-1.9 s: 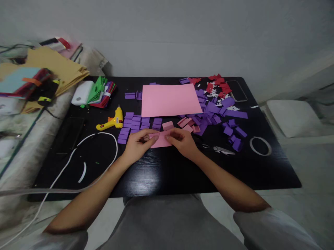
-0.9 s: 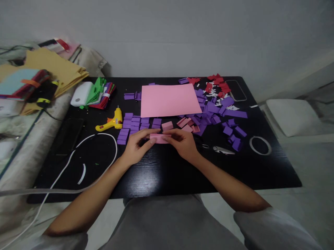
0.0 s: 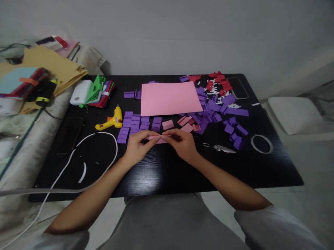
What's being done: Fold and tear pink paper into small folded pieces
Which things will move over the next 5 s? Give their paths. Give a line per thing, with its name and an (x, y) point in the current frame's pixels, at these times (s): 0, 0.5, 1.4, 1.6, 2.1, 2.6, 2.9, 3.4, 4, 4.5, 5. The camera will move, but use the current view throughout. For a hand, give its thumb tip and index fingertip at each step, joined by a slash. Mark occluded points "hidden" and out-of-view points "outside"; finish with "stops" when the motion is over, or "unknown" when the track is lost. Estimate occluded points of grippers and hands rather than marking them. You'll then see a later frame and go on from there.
left hand: (159, 137)/(159, 136) (159, 137)/(160, 137) (159, 137)/(159, 138) (158, 137)/(158, 137) (157, 136)/(158, 136) (157, 136)/(158, 135) (156, 135)/(157, 135) (155, 132)/(155, 132) (155, 130)/(155, 128) (157, 133)/(155, 123) (161, 137)/(152, 134)
right hand: (161, 137)/(162, 135) (161, 137)/(162, 136) (162, 137)/(162, 136) (162, 136)/(161, 134) (164, 134)/(161, 133) (164, 134)/(164, 134) (165, 133)/(166, 133) (167, 130)/(166, 132) (166, 131)/(165, 134) (160, 141)/(160, 128) (160, 141)/(163, 134)

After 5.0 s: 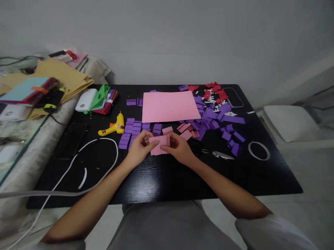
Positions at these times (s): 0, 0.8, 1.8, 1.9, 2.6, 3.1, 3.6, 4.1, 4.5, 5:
small folded pink paper: (160, 144) (160, 153) stops
left hand: (161, 143)/(152, 140) (157, 159)/(163, 149) (157, 161)/(160, 152) stops
right hand: (160, 147)/(163, 140) (162, 159)/(157, 155) (164, 160)/(160, 154) (164, 160)/(160, 154) (164, 160)/(158, 156) (165, 160)/(162, 151) (171, 172)/(166, 159) (168, 161)/(165, 149) (166, 157)/(165, 145) (169, 162)/(168, 146)

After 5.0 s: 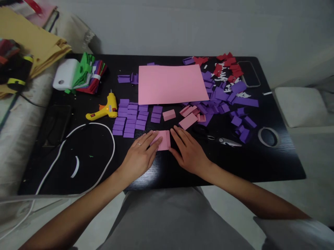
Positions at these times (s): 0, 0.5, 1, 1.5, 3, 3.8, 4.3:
left hand: (155, 149)/(162, 138) (155, 149)/(162, 138) (155, 150)/(159, 142) (152, 152)/(163, 137) (152, 151)/(163, 138) (159, 159)/(162, 143) (156, 148)/(160, 147)
right hand: (169, 149)/(168, 132) (169, 150)/(164, 141) (165, 147)/(159, 143) (166, 147)/(159, 142) (168, 148)/(158, 143) (164, 153)/(158, 145) (162, 145)/(159, 146)

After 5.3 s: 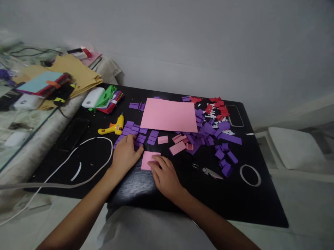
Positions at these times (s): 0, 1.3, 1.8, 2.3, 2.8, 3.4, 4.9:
purple folded paper strip: (140, 141) (148, 159) (147, 161) (146, 160) (147, 159) (158, 149) (145, 170)
yellow hot glue gun: (116, 127) (116, 127) (116, 127) (115, 125) (116, 123) hidden (135, 148)
left hand: (141, 144)/(136, 138) (147, 165)/(151, 156) (144, 164)/(148, 154) (113, 137)/(116, 125) (110, 127)/(109, 122) unknown
right hand: (153, 168)/(147, 163) (155, 166)/(149, 163) (156, 167)/(151, 163) (189, 148)/(189, 146) (142, 166)/(146, 153) (153, 156)/(157, 147) (148, 173)/(144, 169)

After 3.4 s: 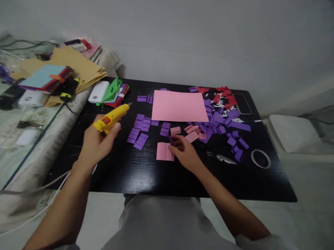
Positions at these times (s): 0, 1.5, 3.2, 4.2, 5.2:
purple folded paper strip: (171, 140) (161, 161) (168, 158) (171, 162) (170, 162)
yellow hot glue gun: hidden (148, 141) (136, 148) (143, 154) (116, 137)
right hand: (169, 147)/(170, 138) (165, 164)/(160, 160) (170, 154)/(163, 157) (173, 158)/(166, 163) (172, 159)/(165, 162)

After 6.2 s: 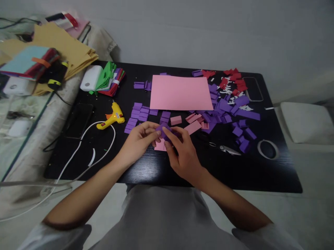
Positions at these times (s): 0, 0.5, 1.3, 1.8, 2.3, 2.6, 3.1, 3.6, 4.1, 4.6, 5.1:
small folded pink paper: (161, 144) (161, 144) (172, 139) (173, 139) (172, 139) (173, 138) (173, 139) (173, 139) (172, 139) (170, 136) (167, 135)
purple folded paper strip: (163, 132) (162, 139) stops
left hand: (165, 131)/(162, 129) (163, 137)/(158, 131) (161, 140)/(153, 137) (161, 140)/(152, 136) (160, 139)/(153, 137) (159, 142)/(160, 136) (159, 148)/(166, 136) (159, 148)/(166, 136) (159, 148)/(166, 136) (158, 148)/(165, 137) (158, 147)/(162, 140)
right hand: (167, 143)/(161, 129) (163, 141)/(163, 138) (166, 149)/(162, 150) (167, 149)/(162, 151) (168, 149)/(161, 148) (167, 149)/(161, 147) (168, 149)/(161, 148) (167, 149)/(161, 148) (168, 149)/(162, 149) (168, 147)/(162, 140) (167, 147)/(161, 139)

